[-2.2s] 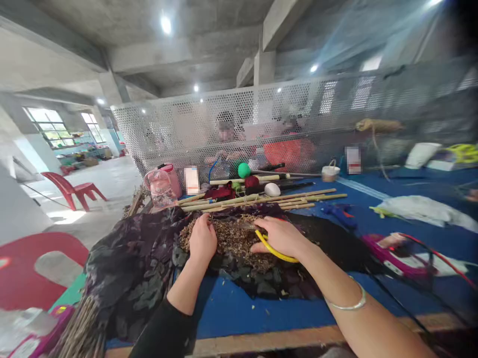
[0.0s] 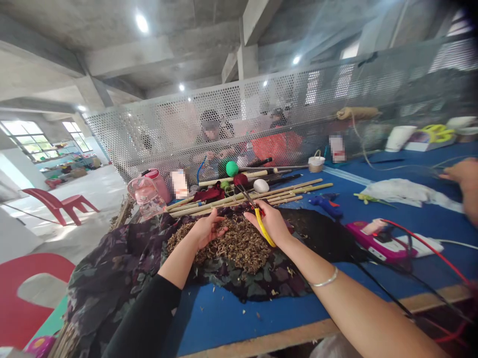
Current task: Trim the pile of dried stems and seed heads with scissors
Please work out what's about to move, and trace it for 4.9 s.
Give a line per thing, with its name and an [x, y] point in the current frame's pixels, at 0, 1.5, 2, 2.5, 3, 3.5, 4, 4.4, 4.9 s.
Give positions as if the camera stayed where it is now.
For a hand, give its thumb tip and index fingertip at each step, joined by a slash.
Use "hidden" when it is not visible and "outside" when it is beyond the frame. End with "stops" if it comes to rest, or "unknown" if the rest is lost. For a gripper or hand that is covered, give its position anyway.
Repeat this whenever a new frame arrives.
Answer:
yellow-handled scissors: [258, 216] [257, 218] [248, 225] [237, 235] [236, 236] stops
left hand: [217, 210]/[226, 220] [232, 226]/[236, 224] [220, 225]/[216, 223] [217, 227]/[215, 229] [220, 228]/[220, 227] [220, 228]/[221, 231] [222, 230]/[220, 234] [221, 229]/[221, 232] [220, 228]/[219, 229]
right hand: [248, 213]/[250, 203] [246, 216]/[249, 205] [239, 224]/[241, 212] [227, 245]/[229, 222] [227, 247]/[229, 225] [226, 244]/[228, 226] [224, 252]/[227, 226] stops

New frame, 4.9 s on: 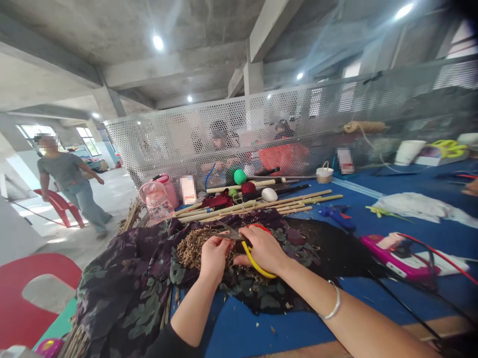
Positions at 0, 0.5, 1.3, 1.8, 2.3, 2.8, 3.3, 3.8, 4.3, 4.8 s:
left hand: [232, 235]/[231, 235] [232, 235]/[232, 237] [230, 237]/[233, 240] [225, 234]/[224, 235] [223, 234]/[218, 226] [230, 234]/[220, 226] [229, 236]/[219, 230] [221, 234]/[219, 232] [233, 264]/[235, 263] [226, 237]/[228, 243]
right hand: [235, 259]/[239, 234] [234, 254]/[240, 237] [234, 256]/[240, 238] [238, 252]/[246, 236] [240, 251]/[245, 230] [236, 259]/[239, 235] [236, 258]/[239, 238] [239, 251]/[243, 234] [241, 246]/[245, 228] [241, 245]/[245, 228]

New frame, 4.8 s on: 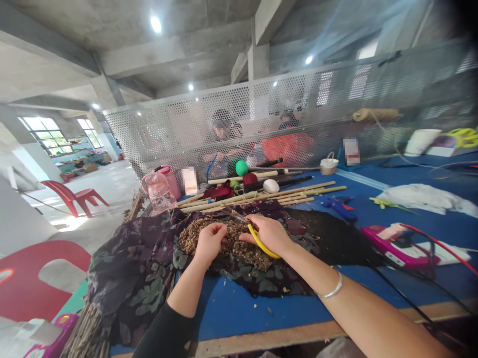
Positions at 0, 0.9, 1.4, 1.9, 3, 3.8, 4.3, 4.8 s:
yellow-handled scissors: [252, 230] [251, 228] [247, 234] stops
dried stem piece: hidden [228, 233] [225, 225] [226, 228] [226, 225] [227, 224] [226, 227] [223, 222]
right hand: [241, 234]/[245, 218] [242, 233]/[245, 217] [238, 248]/[240, 224] [236, 251]/[238, 226] [239, 245]/[240, 224] [237, 242]/[239, 230] [235, 249]/[237, 224] [237, 246]/[239, 223]

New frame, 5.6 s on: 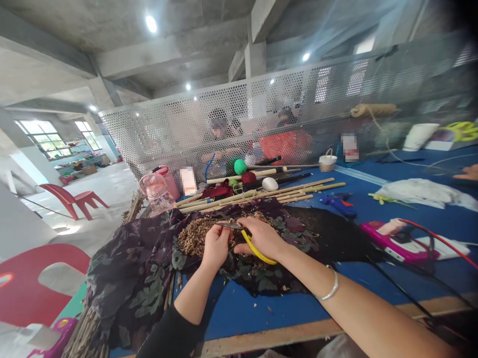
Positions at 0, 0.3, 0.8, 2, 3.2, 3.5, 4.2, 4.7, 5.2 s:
yellow-handled scissors: [246, 236] [245, 237] [245, 236] [273, 214] [269, 218] [267, 221] [256, 230] [253, 236] [252, 236]
dried stem piece: hidden hidden hidden hidden hidden [213, 223] [218, 226] [222, 221] [224, 222]
left hand: [229, 224]/[231, 227] [229, 226]/[232, 232] [225, 225]/[228, 234] [224, 233]/[228, 232] [213, 228]/[217, 226] [215, 221]/[217, 220] [213, 222]/[218, 220] [220, 222]/[214, 214] [226, 222]/[219, 214]
right hand: [236, 248]/[237, 224] [234, 248]/[236, 226] [236, 245]/[239, 230] [260, 212]/[262, 209] [256, 218]/[257, 211] [254, 221]/[254, 213] [247, 233]/[248, 217] [243, 245]/[244, 223] [243, 241]/[248, 233]

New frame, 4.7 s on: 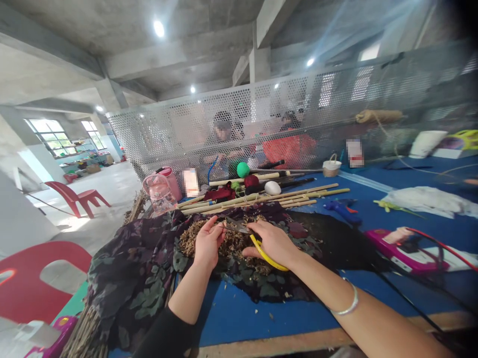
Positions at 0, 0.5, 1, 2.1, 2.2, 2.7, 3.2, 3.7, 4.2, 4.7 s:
left hand: [223, 225]/[216, 217] [228, 225]/[221, 216] [228, 225]/[221, 218] [228, 229]/[217, 219] [227, 229]/[217, 219] [232, 251]/[232, 246] [226, 223]/[226, 232] [217, 219]/[219, 232] [225, 222]/[225, 232] [226, 227]/[225, 227]
right hand: [245, 249]/[246, 227] [245, 245]/[251, 237] [247, 243]/[251, 237] [247, 245]/[256, 242] [248, 245]/[256, 242] [252, 237]/[256, 228] [249, 241]/[253, 227] [249, 241]/[251, 228] [249, 241]/[251, 227] [246, 249]/[247, 228]

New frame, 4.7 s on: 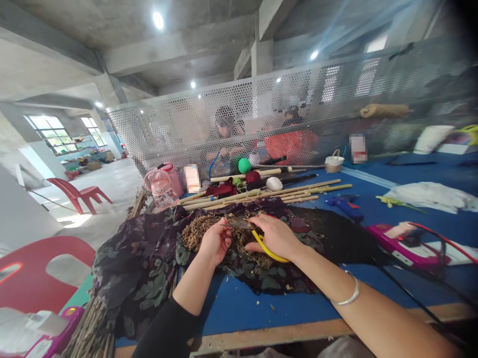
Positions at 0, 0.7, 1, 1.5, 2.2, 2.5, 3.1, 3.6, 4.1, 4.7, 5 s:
yellow-handled scissors: [256, 236] [254, 238] [254, 237] [262, 225] [262, 230] [258, 234] stops
dried stem piece: hidden hidden hidden hidden [225, 220] [228, 220] [234, 222] [233, 223] [228, 220] [232, 224] [229, 224]
left hand: [228, 222]/[227, 222] [231, 225]/[229, 228] [232, 224]/[230, 227] [245, 236]/[246, 225] [229, 220]/[228, 220] [228, 220]/[227, 219] [237, 222]/[231, 224] [235, 220]/[229, 222] [230, 221]/[226, 218] [235, 223]/[225, 223] [233, 224]/[225, 225]
right hand: [248, 244]/[249, 223] [245, 239]/[246, 227] [246, 238]/[248, 230] [255, 228]/[257, 218] [252, 239]/[254, 219] [250, 248]/[250, 222] [248, 240]/[248, 226] [247, 239]/[250, 231] [249, 243]/[248, 223] [247, 241]/[251, 230] [251, 243]/[255, 235]

